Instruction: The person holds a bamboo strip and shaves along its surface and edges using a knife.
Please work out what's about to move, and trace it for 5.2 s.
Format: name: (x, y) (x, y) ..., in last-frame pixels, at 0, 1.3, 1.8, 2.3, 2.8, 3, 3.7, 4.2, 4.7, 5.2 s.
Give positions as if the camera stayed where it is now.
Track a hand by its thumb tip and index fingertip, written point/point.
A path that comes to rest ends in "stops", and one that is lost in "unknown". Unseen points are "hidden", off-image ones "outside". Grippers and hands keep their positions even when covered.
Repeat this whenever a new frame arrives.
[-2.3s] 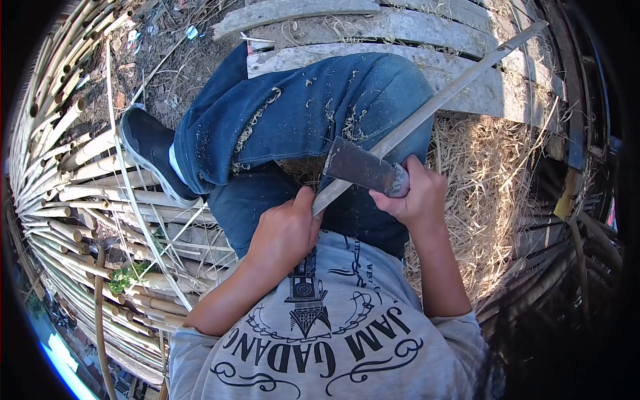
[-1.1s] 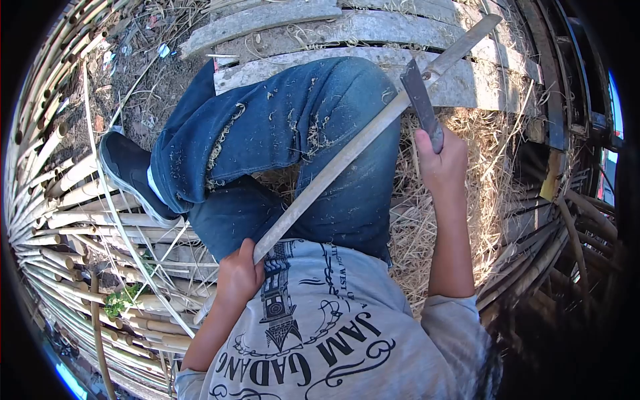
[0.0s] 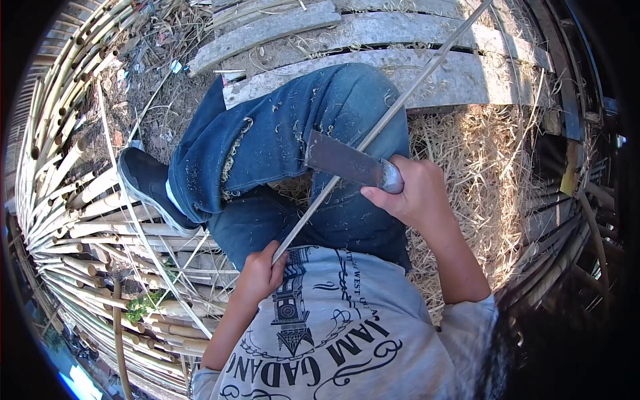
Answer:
long flat bamboo strip: (370, 138) (344, 166) (355, 158) (374, 132) (382, 118) (378, 120) (385, 114) (373, 124) (379, 110) (362, 108)
broad-bladed knife: (358, 167) (366, 146) (331, 196) (345, 183) (370, 141) (366, 145) (372, 152) (364, 148) (375, 140) (370, 159)
left hand: (284, 253)/(280, 257) (261, 284)/(262, 292) (281, 257)/(279, 282) (328, 208)/(325, 227) (330, 207)/(327, 206) (307, 233)/(304, 236) (309, 212)/(299, 214) (292, 240)/(283, 242) (291, 249)/(283, 249) (285, 217)/(287, 244)
right hand: (356, 197)/(393, 183) (356, 178)/(394, 181) (336, 224)/(377, 208) (350, 214)/(384, 192) (364, 171)/(398, 165) (363, 169)/(395, 167) (365, 180)/(393, 171) (362, 165)/(393, 164) (384, 148)/(411, 150) (370, 185)/(406, 171)

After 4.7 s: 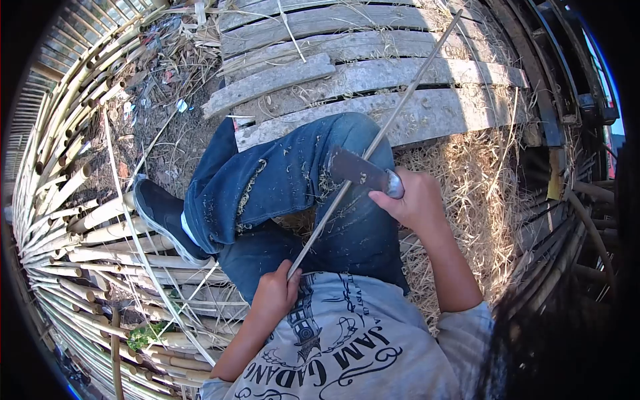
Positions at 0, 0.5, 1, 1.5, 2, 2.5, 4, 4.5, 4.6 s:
long flat bamboo strip: (370, 150) (355, 149) (366, 163) (368, 167) (373, 159) (371, 158) (375, 178) stops
broad-bladed knife: (368, 175) (364, 191) (353, 202) (354, 200) (373, 178) (427, 155) (409, 161) (435, 155) (436, 155)
left hand: (300, 272)/(293, 273) (295, 243)/(297, 267) (316, 251)/(312, 251) (312, 250)/(305, 252) (311, 255)/(304, 252) (318, 246)/(297, 243) (308, 245)/(303, 236) stops
right hand: (375, 181)/(398, 181) (366, 211)/(395, 198) (357, 222)/(389, 205) (352, 220)/(389, 203) (383, 178)/(412, 176) (421, 171)/(417, 181) (408, 183)/(410, 181) (422, 175)/(425, 169) (424, 175)/(426, 169)

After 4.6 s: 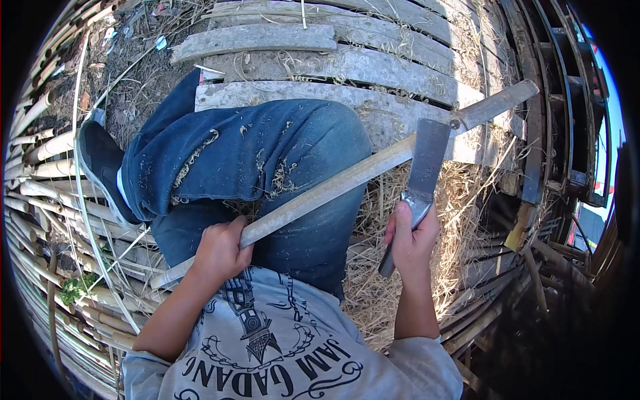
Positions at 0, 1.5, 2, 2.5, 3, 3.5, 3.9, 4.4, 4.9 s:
long flat bamboo strip: (345, 181) (342, 183) (338, 182) (335, 183) (332, 186) (329, 189) (319, 195) (313, 199) (314, 199)
broad-bladed knife: (421, 185) (400, 186) (407, 189) (380, 194) (390, 194) (365, 198) (361, 202) (388, 201) (409, 190)
right hand: (401, 203)/(405, 195) (394, 208)/(398, 202) (395, 203)/(397, 197) (374, 214)/(378, 211) (357, 218)/(367, 215) (342, 223)/(353, 222) (343, 224)/(356, 221) (370, 213)/(376, 209) (379, 206)/(382, 201)

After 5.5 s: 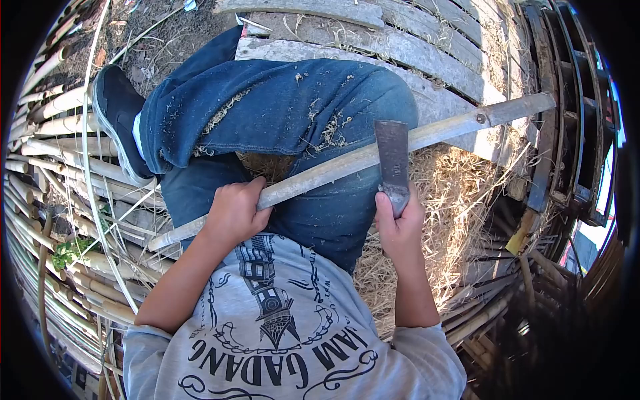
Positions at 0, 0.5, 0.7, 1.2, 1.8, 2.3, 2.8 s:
long flat bamboo strip: (350, 164) (348, 165) (348, 166) (327, 174) (334, 173) stops
broad-bladed knife: (395, 171) (416, 171) (409, 174) (389, 175) (370, 185) (399, 175) (393, 176)
left hand: (267, 204)/(259, 194) (266, 204)/(261, 192) (267, 205)/(261, 192) (243, 210)/(230, 194) (233, 215)/(226, 208) stops
right hand: (389, 190)/(392, 187) (388, 188)/(394, 187) (381, 192)/(388, 189) (369, 193)/(376, 194) (362, 203)/(374, 200) (367, 196)/(376, 195) (359, 198)/(369, 201)

